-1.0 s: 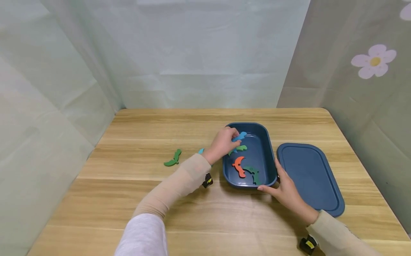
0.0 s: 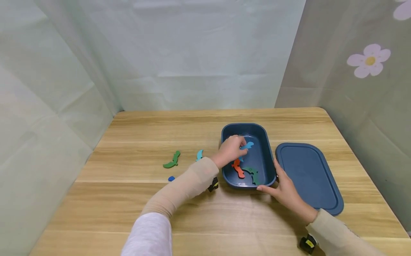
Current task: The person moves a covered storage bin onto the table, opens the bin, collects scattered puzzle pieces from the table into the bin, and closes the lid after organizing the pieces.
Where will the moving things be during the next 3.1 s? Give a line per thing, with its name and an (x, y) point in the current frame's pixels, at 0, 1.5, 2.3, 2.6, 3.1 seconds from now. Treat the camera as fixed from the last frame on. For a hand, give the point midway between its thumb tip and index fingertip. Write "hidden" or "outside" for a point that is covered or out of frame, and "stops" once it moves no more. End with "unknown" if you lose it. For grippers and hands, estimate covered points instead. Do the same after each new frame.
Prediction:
sky blue dinosaur puzzle piece: (246, 147) (251, 154) (250, 156) stops
left hand: (240, 149) (245, 155) (246, 154) (247, 150) unknown

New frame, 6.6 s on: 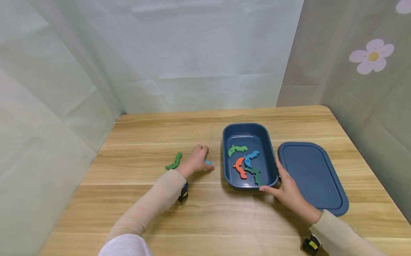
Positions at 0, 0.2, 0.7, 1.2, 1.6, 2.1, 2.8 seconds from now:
light turquoise dinosaur puzzle piece: (207, 161) (206, 162) (206, 162) (206, 160) (206, 156) (209, 151) (217, 143)
left hand: (204, 160) (204, 160) (203, 161) (202, 157) (202, 152) (205, 145) (214, 139)

